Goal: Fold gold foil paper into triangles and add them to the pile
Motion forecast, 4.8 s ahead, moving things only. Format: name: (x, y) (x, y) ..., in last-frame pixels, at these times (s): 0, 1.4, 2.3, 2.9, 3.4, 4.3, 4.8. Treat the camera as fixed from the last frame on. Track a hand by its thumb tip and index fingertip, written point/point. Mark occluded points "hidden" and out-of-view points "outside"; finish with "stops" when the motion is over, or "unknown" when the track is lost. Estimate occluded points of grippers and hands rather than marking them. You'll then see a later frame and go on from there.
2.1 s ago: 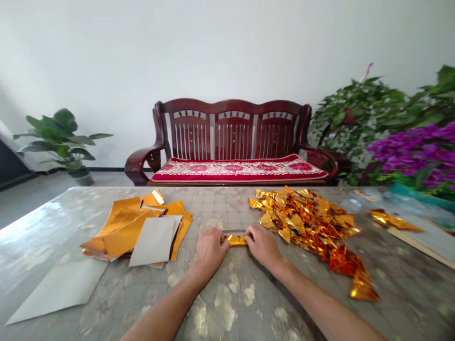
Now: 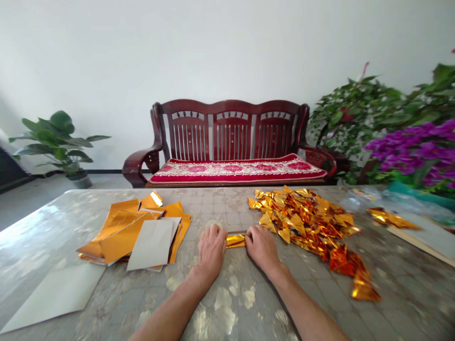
left hand: (223, 239)/(224, 238) (234, 268)/(237, 249) (229, 267)/(235, 250) (228, 260)/(233, 247) (228, 250)/(232, 252) (227, 248)/(226, 251) (225, 248)/(225, 249)
right hand: (250, 235)/(249, 238) (249, 231)/(250, 230) (253, 231)/(255, 222) (246, 237)/(246, 237) (236, 245)/(236, 248) (233, 244)/(234, 248) (235, 241)/(234, 246)

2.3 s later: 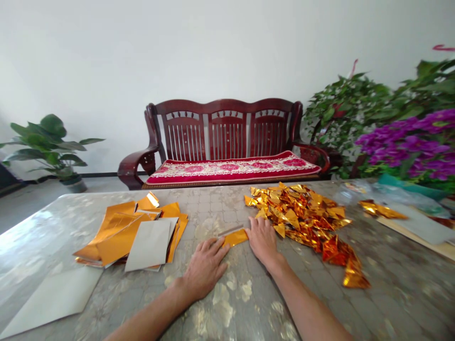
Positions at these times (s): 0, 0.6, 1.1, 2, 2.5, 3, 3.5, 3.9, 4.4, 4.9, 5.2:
left hand: (226, 263)/(231, 246) (225, 256)/(230, 244) (225, 246)/(229, 249) (224, 245)/(223, 248) (222, 245)/(222, 247) (224, 241)/(229, 242) (222, 240)/(228, 241) (222, 241)/(227, 243) (220, 241)/(225, 243) (219, 240)/(224, 241) (222, 237)/(223, 239)
right hand: (249, 228)/(251, 219) (242, 234)/(243, 233) (233, 242)/(233, 245) (230, 241)/(231, 245) (232, 238)/(231, 243) (235, 238)/(237, 241) (237, 235)/(236, 237) (237, 234)/(236, 237) (237, 234)/(237, 237) (237, 232)/(238, 235) (238, 231)/(238, 233)

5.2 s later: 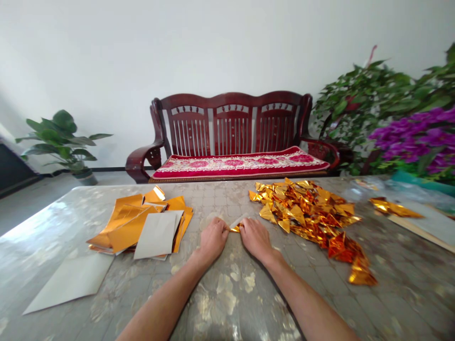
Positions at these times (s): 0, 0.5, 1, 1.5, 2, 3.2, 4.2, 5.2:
right hand: (242, 225)/(242, 227) (242, 225)/(243, 227) (243, 224)/(242, 226) (244, 223)/(243, 226) (243, 225)/(243, 228) (241, 232)/(242, 234) stops

